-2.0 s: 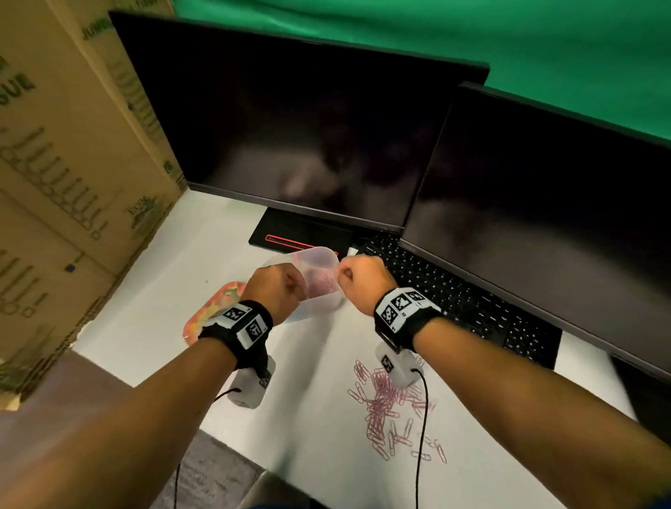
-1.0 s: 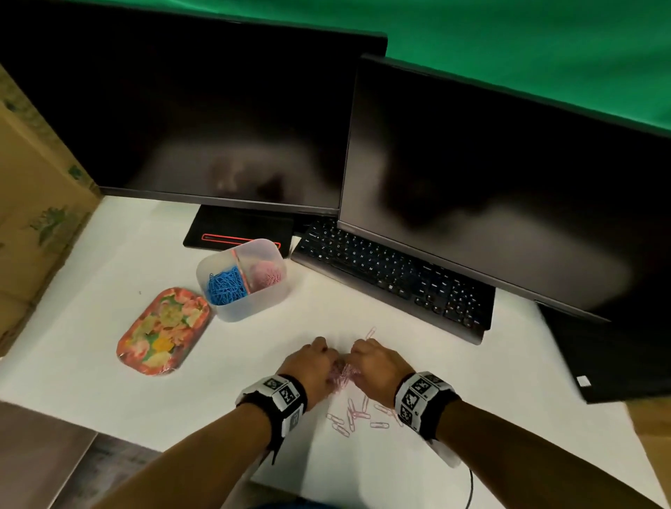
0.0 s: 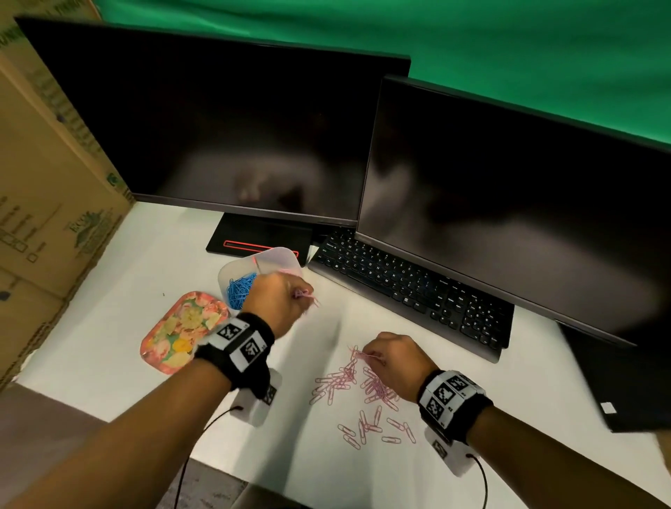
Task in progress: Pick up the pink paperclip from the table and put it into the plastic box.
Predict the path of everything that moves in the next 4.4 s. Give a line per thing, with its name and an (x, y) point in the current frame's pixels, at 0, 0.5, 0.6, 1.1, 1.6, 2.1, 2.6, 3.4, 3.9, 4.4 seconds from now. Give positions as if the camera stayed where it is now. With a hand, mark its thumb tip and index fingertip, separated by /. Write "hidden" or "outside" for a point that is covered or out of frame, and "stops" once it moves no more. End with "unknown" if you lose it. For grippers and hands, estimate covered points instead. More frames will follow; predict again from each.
pile of pink paperclips: (361, 390) (361, 390) (361, 390) (361, 390) (359, 407) (369, 412) (369, 413) (365, 409) stops
small bunch of pink paperclips: (306, 296) (287, 276) hidden hidden hidden hidden hidden hidden hidden hidden
small bunch of pink paperclips: (366, 356) (310, 283) (294, 272) hidden hidden hidden hidden hidden hidden hidden
left hand: (310, 296)/(311, 289) (292, 280)/(286, 277) (282, 291)/(284, 280) (297, 346)/(303, 326) (332, 410)/(356, 373) (344, 395)/(363, 350) (350, 402)/(356, 397) (331, 324)/(339, 321) (262, 273)/(272, 270) (310, 439)/(321, 370)
right hand: (365, 355)/(362, 355) (317, 287)/(311, 290) (304, 277)/(297, 279) (326, 287)/(320, 282) (373, 394)/(359, 364) (394, 416)/(373, 370) (393, 445)/(372, 421) (370, 325)/(362, 324) (293, 269)/(283, 266) (377, 380)/(347, 348)

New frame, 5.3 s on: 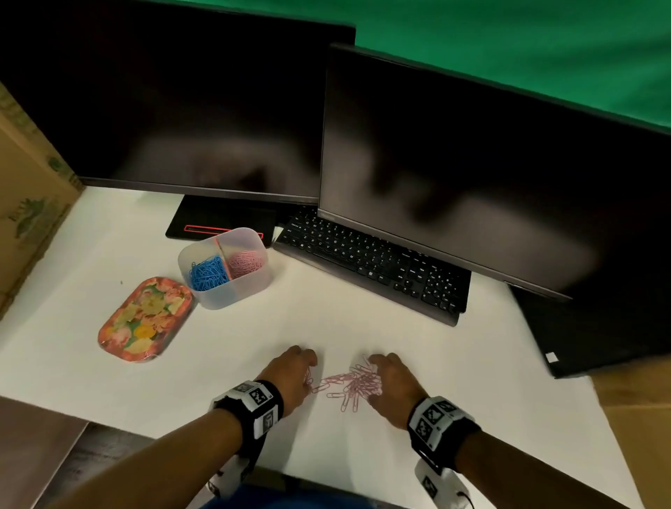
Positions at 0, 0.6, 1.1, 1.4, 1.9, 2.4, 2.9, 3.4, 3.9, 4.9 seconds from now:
pile of pink paperclips: (353, 384) (346, 380) (338, 358) (328, 346) (325, 375) (325, 375) (309, 387) (324, 384) (336, 392) (328, 367)
small bunch of pink paperclips: hidden hidden hidden (314, 343) (246, 249) hidden hidden hidden hidden hidden
small bunch of pink paperclips: hidden hidden hidden (342, 340) (274, 253) hidden hidden hidden hidden hidden
left hand: (310, 384)/(316, 361) (341, 394)/(335, 357) (323, 351)/(329, 353) (307, 342)/(316, 343) (258, 248)/(243, 252) (241, 295)/(247, 290) (293, 393)/(290, 391) (305, 380)/(313, 368) (329, 379)/(332, 374) (314, 372)/(319, 362)
right hand: (369, 392)/(369, 354) (339, 397)/(339, 360) (345, 351)/(340, 352) (339, 337)/(342, 342) (274, 260)/(271, 264) (270, 256)/(261, 252) (336, 385)/(318, 374) (361, 394)/(337, 363) (342, 390)/(334, 382) (335, 366)/(329, 365)

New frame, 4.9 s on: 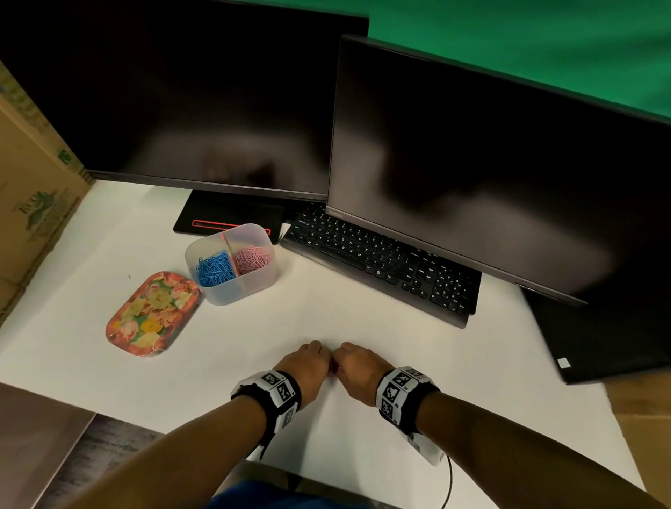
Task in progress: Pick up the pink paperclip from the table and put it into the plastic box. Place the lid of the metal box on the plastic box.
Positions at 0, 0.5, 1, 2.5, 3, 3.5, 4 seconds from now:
colorful floral metal box lid: (153, 313) (153, 313) (153, 313) (153, 313) (173, 302) (155, 288) (242, 246)
pile of pink paperclips: (333, 366) (314, 332) (244, 238) hidden hidden hidden hidden
left hand: (319, 371)/(324, 361) (301, 339)/(310, 332) (244, 243)/(256, 241) (256, 268)/(253, 266) (178, 295)/(151, 273) (162, 316)/(124, 275) (224, 285)/(220, 224)
right hand: (340, 366)/(334, 364) (322, 334)/(319, 336) (255, 242)/(249, 241) (322, 343)/(322, 344) (258, 248)/(252, 250) (273, 249)/(275, 234) (258, 256)/(239, 213)

